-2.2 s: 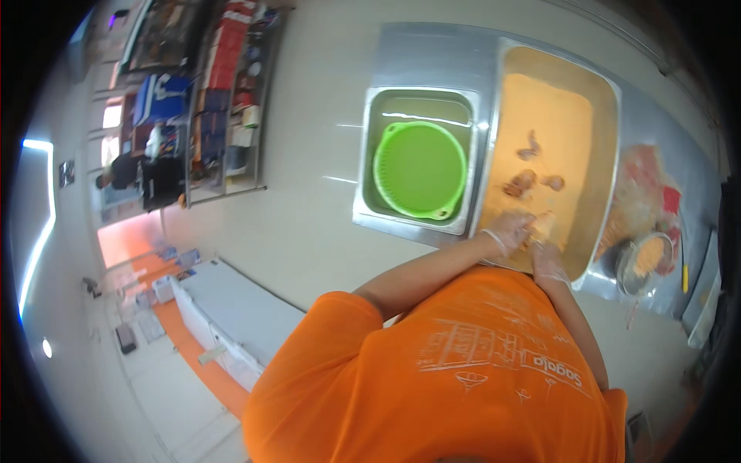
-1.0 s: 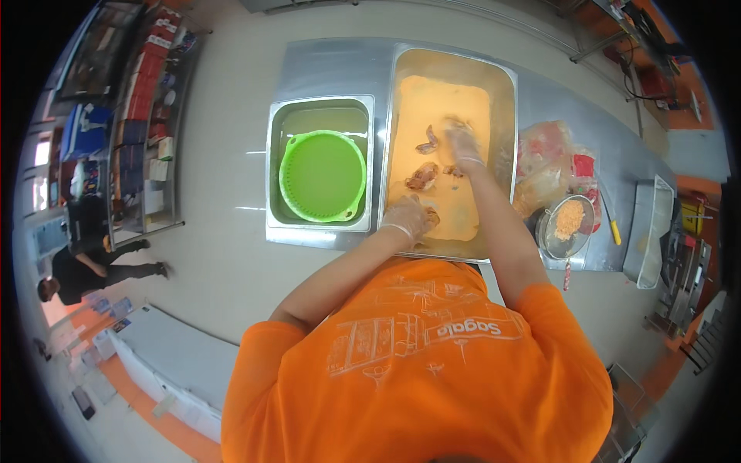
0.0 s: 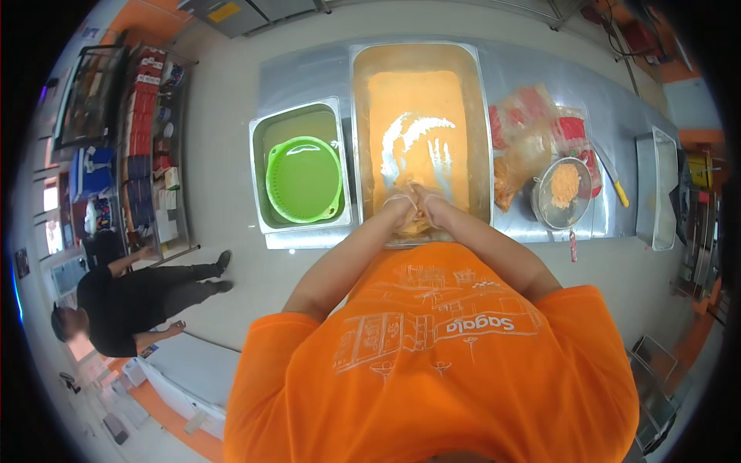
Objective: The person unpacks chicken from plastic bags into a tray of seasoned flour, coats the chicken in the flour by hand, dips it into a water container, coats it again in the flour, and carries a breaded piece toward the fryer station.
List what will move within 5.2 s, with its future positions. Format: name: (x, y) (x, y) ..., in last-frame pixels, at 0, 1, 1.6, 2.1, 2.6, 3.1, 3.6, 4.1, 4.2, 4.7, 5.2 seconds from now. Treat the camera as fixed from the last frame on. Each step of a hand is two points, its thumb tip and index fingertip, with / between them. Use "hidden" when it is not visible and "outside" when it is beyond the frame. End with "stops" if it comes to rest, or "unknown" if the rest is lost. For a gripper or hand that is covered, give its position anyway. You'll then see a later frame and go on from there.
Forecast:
chicken pieces: (416, 211) (423, 204) (425, 189) (417, 183) (425, 212) (418, 190) (417, 181) (423, 208) (420, 216) (418, 178) (391, 171)
left hand: (417, 190)/(419, 188) (402, 192)/(399, 186) (417, 179)/(410, 182) (418, 191)/(409, 191) (419, 193)/(407, 194) (412, 175)/(417, 177) (399, 157)/(387, 158) (413, 200)/(413, 194) (420, 203)/(417, 200) (413, 166)/(416, 165) (396, 203)/(394, 202)
right hand: (410, 183)/(403, 194) (430, 188)/(437, 185) (425, 168)/(433, 167) (407, 185)/(402, 168) (438, 199)/(436, 194) (418, 162)/(417, 165) (412, 163)/(419, 149) (430, 203)/(429, 195) (415, 203)/(410, 201) (417, 160)/(424, 163) (390, 159)/(395, 149)

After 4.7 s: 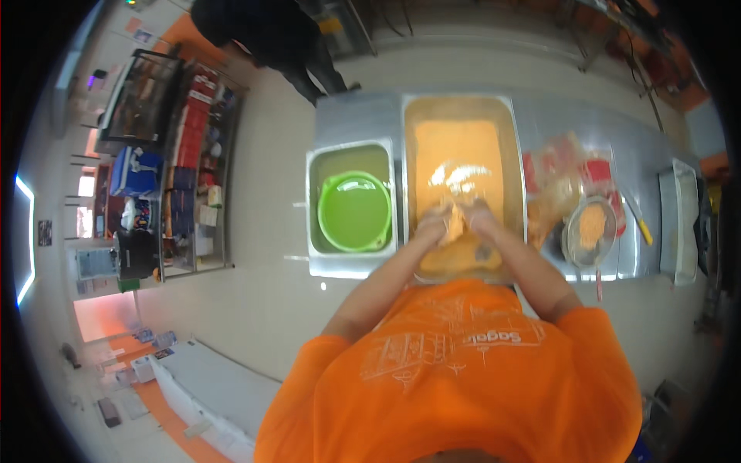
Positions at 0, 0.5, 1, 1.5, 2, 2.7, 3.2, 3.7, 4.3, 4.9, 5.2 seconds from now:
chicken pieces: (455, 221) (430, 214) (454, 246) (446, 261) (455, 239) (451, 248) (450, 260) (453, 236) (434, 249) (453, 264) (456, 257)
left hand: (451, 210)/(453, 209) (434, 244)/(433, 243) (439, 236)/(439, 236) (442, 244)/(442, 247) (444, 216)/(434, 214) (439, 230)/(436, 226) (456, 252)/(458, 254) (447, 235)/(445, 233) (434, 223)/(431, 223) (449, 261)/(448, 258) (462, 236)/(465, 240)
right hand: (454, 204)/(461, 207) (429, 203)/(434, 195) (458, 229)/(462, 228) (441, 234)/(433, 238) (467, 209)/(475, 209) (455, 240)/(455, 235) (438, 239)/(430, 240) (452, 221)/(458, 222) (428, 249)/(431, 245) (457, 251)/(456, 249) (447, 235)/(440, 241)

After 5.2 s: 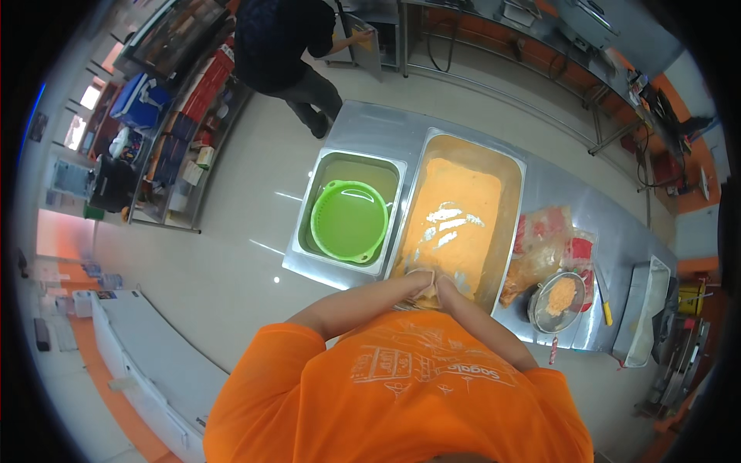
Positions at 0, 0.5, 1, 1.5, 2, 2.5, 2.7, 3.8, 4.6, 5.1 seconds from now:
chicken pieces: (430, 291) (439, 268) (426, 278) (426, 293) (427, 289) (433, 257) (426, 260) (423, 285) (416, 279) (419, 293)
left hand: (443, 273)/(444, 278) (424, 263)/(423, 260) (438, 249)/(436, 247) (426, 282)/(425, 278) (433, 268)/(432, 266) (421, 263)/(415, 260) (419, 261)/(417, 255) (424, 275)/(421, 276) (423, 244)/(423, 240) (420, 280)/(418, 280)
right hand: (428, 268)/(418, 271) (445, 249)/(458, 247) (423, 278)/(422, 267) (432, 283)/(428, 283) (429, 263)/(430, 258) (443, 231)/(445, 227) (423, 259)/(425, 252) (433, 260)/(435, 262) (431, 280)/(427, 273) (424, 267)/(411, 269)

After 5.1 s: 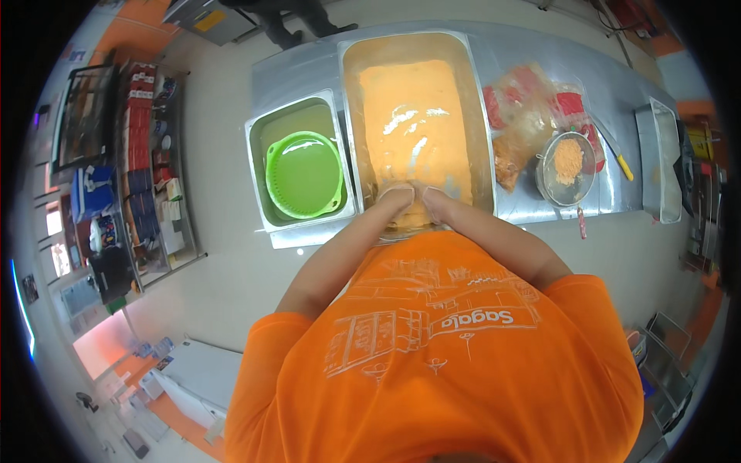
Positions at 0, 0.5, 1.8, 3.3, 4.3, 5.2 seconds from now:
chicken pieces: (415, 211) (424, 179) (417, 193) (329, 152) (323, 164) (291, 160)
left hand: (409, 197)/(408, 198) (402, 181)/(402, 183) (378, 188)/(382, 188) (319, 181)/(311, 182) (312, 171)/(312, 167) (270, 178)/(270, 181)
right hand: (407, 182)/(395, 190) (427, 164)/(433, 164) (453, 194)/(451, 189) (340, 145)/(338, 136) (322, 153)/(325, 152) (306, 146)/(307, 143)

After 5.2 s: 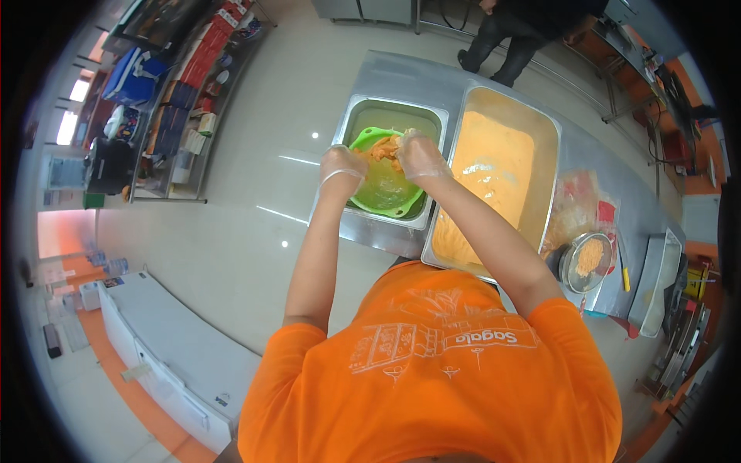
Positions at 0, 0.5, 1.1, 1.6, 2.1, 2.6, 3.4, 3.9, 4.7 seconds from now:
chicken pieces: (383, 152) (485, 209) (462, 230) (467, 241) (452, 240) (458, 243) (467, 217) (459, 246) (469, 225)
left hand: (356, 157)/(350, 160) (460, 195)/(452, 197) (459, 237)/(446, 233) (475, 207)/(457, 216) (461, 204)/(460, 202) (456, 229)/(453, 225) (449, 237)/(446, 238) (457, 220)/(461, 213) (464, 205)/(460, 208)
right hand: (404, 147)/(405, 145) (501, 209)/(507, 209) (493, 148)/(492, 135) (457, 224)/(450, 223) (465, 232)/(462, 222) (473, 221)/(463, 223) (482, 198)/(484, 189) (479, 245)/(475, 242) (482, 220)/(482, 219)

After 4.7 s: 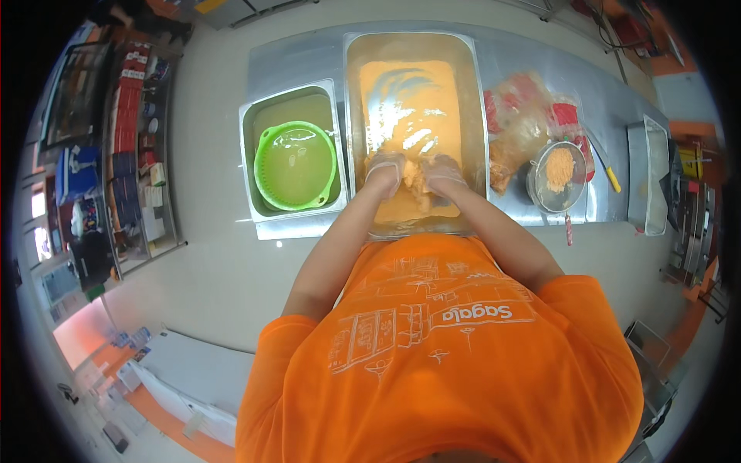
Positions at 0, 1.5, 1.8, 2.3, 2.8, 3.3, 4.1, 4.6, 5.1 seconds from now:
chicken pieces: (415, 178) (415, 200) (422, 173) (418, 203) (422, 203) (417, 193) (397, 183) (418, 207) (410, 201)
left hand: (401, 160)/(400, 163) (410, 183)/(409, 183) (403, 162)/(399, 166) (409, 179)/(406, 172) (405, 194)/(404, 193) (407, 173)/(408, 174) (396, 157)/(397, 151) (398, 195)/(399, 198) (415, 179)/(423, 181)
right hand: (425, 169)/(427, 167) (407, 172)/(392, 179) (427, 154)/(434, 150) (395, 170)/(388, 159) (429, 189)/(430, 184) (417, 164)/(416, 165) (395, 196)/(388, 173) (427, 196)/(431, 196) (406, 175)/(401, 178)

